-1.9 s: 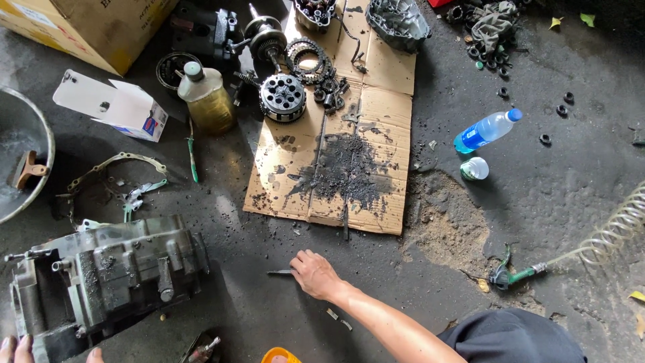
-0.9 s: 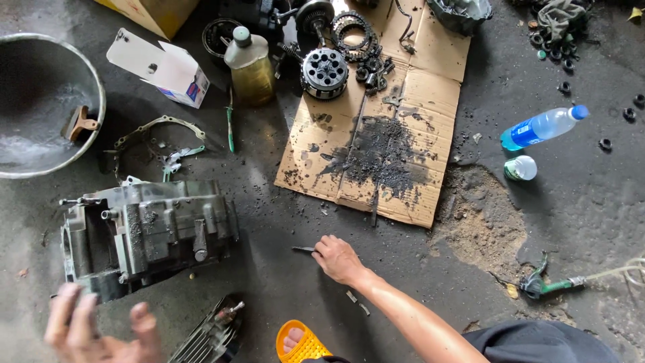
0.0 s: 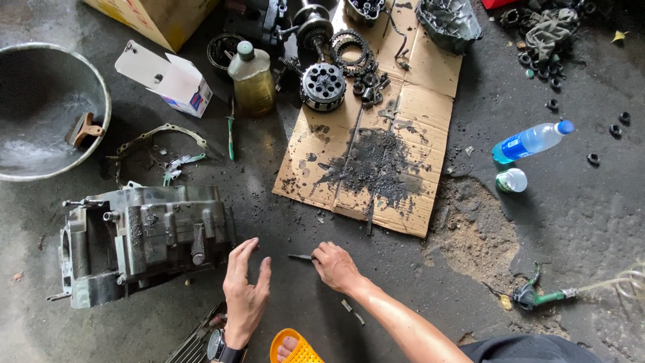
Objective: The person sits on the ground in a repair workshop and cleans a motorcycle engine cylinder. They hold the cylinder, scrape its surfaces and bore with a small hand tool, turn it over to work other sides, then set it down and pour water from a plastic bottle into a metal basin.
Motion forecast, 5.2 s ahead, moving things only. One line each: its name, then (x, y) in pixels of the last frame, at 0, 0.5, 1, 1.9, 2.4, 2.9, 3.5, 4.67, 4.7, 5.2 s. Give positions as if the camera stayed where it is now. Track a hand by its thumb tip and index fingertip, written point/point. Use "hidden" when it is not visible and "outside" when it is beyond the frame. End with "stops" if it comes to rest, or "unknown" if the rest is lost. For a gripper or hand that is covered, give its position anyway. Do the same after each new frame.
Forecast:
left hand: (268, 261)/(254, 239) (261, 255)/(256, 231) (277, 254)/(263, 231) (291, 247)/(277, 222) (301, 234)/(292, 211) (475, 210)/(460, 187) (436, 241)/(419, 218) (440, 244)/(419, 220) stops
right hand: (315, 262)/(316, 259) (314, 259)/(316, 256) (306, 253)/(307, 248) (289, 253)/(286, 240) (304, 213)/(309, 211) (424, 111)/(425, 113) (461, 137)/(459, 138) stops

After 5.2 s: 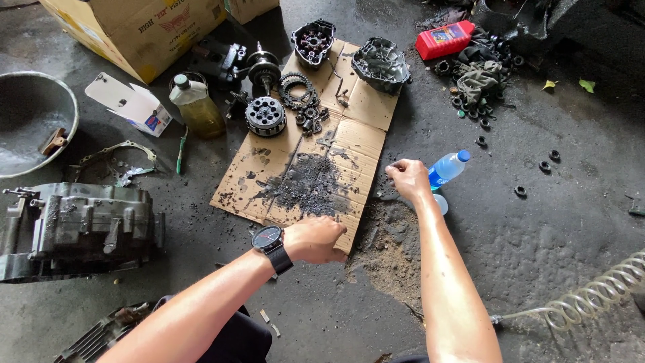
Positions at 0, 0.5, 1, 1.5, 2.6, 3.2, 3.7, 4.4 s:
left hand: (345, 260)/(333, 238) (344, 262)/(335, 239) (343, 262)/(334, 239) (345, 263)/(339, 241) (342, 262)/(332, 240) (325, 242)/(313, 229) (328, 231)/(305, 224) outside
right hand: (389, 168)/(389, 169) (387, 169)/(388, 169) (384, 169)/(385, 168) (316, 183)/(323, 182) (326, 186)/(331, 187) (327, 182)/(328, 179) (328, 185)/(330, 183) (313, 189)/(315, 185)

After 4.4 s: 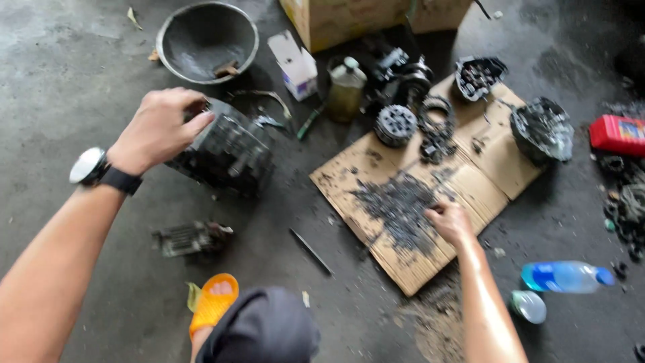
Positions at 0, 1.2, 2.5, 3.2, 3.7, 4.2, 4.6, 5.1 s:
round metal basin: (208, 42) (215, 44) hidden hidden (311, 150) (276, 154) (253, 120) (251, 127)
wooden-handled paintbrush: (227, 70) (238, 75) hidden hidden (321, 198) (302, 203) (276, 180) (269, 184)
green toothbrush: (310, 121) (310, 121) (445, 294) (374, 345) (368, 332) stops
stained cardboard sheet: (433, 179) (433, 179) (433, 179) (433, 179) (433, 179) (439, 184) (445, 181) (452, 181)
left hand: (211, 119)/(207, 100) (186, 75)/(188, 78) unknown
right hand: (425, 211)/(427, 208) (324, 156)/(334, 169) (453, 322)/(457, 322) (379, 362)/(382, 362) (406, 300)/(405, 295) (406, 277)/(405, 275) (407, 269)/(402, 275) (402, 262)/(396, 267)

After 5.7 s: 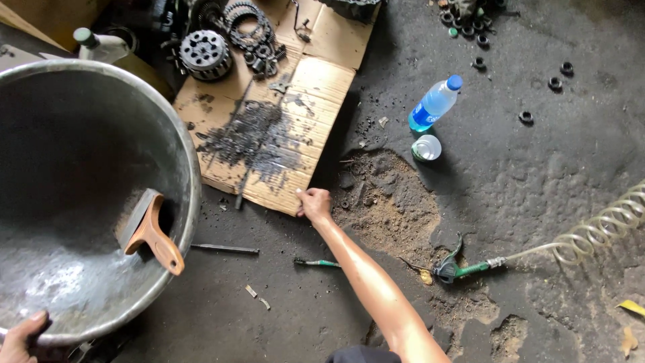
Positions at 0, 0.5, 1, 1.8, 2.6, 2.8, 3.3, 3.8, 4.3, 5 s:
round metal basin: (66, 202) (173, 192) (362, 202) (373, 193) stops
wooden-handled paintbrush: (149, 229) (221, 228) (371, 234) (381, 218) (381, 185) (371, 191) (224, 280) (209, 275) stops
green toothbrush: (321, 263) (321, 263) (321, 263) (321, 263) (321, 263) (321, 263) (321, 263) (346, 279) (307, 266) (312, 283)
thin metal scraper tool: (225, 248) (225, 248) (225, 248) (225, 248) (225, 248) (225, 248) (225, 248) (222, 252) (218, 250) (205, 240)
left hand: (13, 311)/(18, 311) (139, 282)/(140, 286) (324, 246)/(326, 254) (338, 232)/(340, 242) (319, 253)/(323, 252) (285, 265)/(290, 272) (172, 282)/(174, 277) (248, 261)/(253, 249) (259, 260)/(261, 247) (262, 255)/(260, 234)
right hand: (297, 191)/(298, 197) (316, 212)/(315, 216) (451, 199)/(446, 204) (401, 230)/(401, 220) (389, 205)/(393, 200) (381, 216)/(385, 206) (239, 293)/(242, 279) (328, 278)/(328, 276) (316, 280)/(315, 280) (374, 191)/(375, 192)

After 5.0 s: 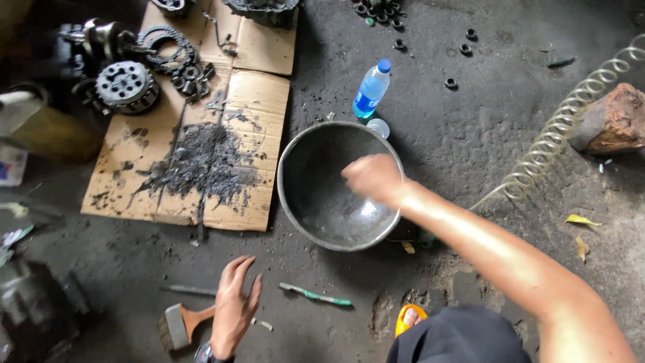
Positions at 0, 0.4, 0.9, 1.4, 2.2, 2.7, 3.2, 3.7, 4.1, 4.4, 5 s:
plastic bottle with blue label: (372, 90) (372, 90) (372, 90) (381, 70) (365, 155) (368, 223) (356, 214) (352, 197) (349, 200) (353, 201) (361, 196)
blue bottle cap: (384, 66) (384, 66) (384, 66) (395, 43) (397, 131) (389, 145) (381, 160) (372, 175) hidden hidden hidden
small white and green cup: (378, 129) (378, 128) (421, 145) stops
left hand: (259, 279)/(251, 259) (194, 301)/(187, 288) (271, 243)/(265, 215) (331, 224)/(323, 195) (370, 146)/(370, 120) (366, 181)/(340, 174) (340, 139)/(322, 156) (358, 177)/(330, 174) (343, 185)/(320, 182) (342, 187)/(328, 180) (368, 161)/(340, 178)
right hand: (350, 181)/(352, 182) (395, 124)/(405, 125) (434, 139)/(437, 139) (365, 84)/(393, 52) (359, 179)/(360, 131) (375, 241)/(336, 210) (365, 237)/(320, 199) (345, 224)/(335, 176) (343, 226)/(332, 178) (344, 220)/(336, 178) (350, 214)/(348, 176)

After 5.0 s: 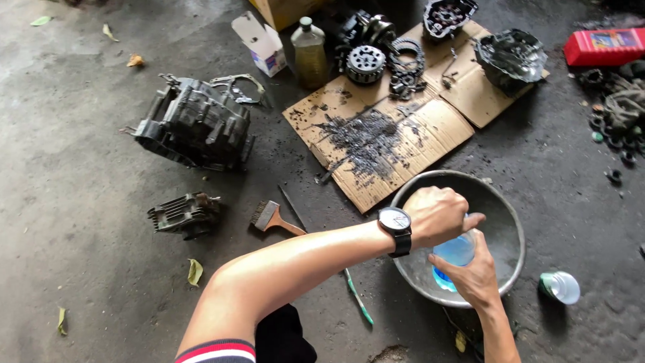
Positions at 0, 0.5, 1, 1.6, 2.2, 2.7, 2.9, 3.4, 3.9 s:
plastic bottle with blue label: (453, 254) (468, 267) (573, 318) (600, 356) (598, 358) (599, 359) (600, 360) (604, 362) (605, 362)
blue bottle cap: hidden (481, 229) (454, 243) (434, 250) stops
left hand: (483, 226)/(448, 222) (486, 242)/(461, 226) (467, 259)/(446, 240) (447, 268)/(432, 250) (446, 271)/(432, 254) (445, 272)/(428, 254) (446, 273)/(428, 256) (444, 271)/(427, 255) (439, 269)/(424, 253)
right hand: (431, 259)/(456, 234) (444, 266)/(474, 244) (541, 316)/(594, 309) (571, 351)/(622, 344) (574, 354)/(617, 346) (584, 360)/(617, 349) (586, 362)/(617, 350) (589, 362)/(618, 352) outside/(621, 354)

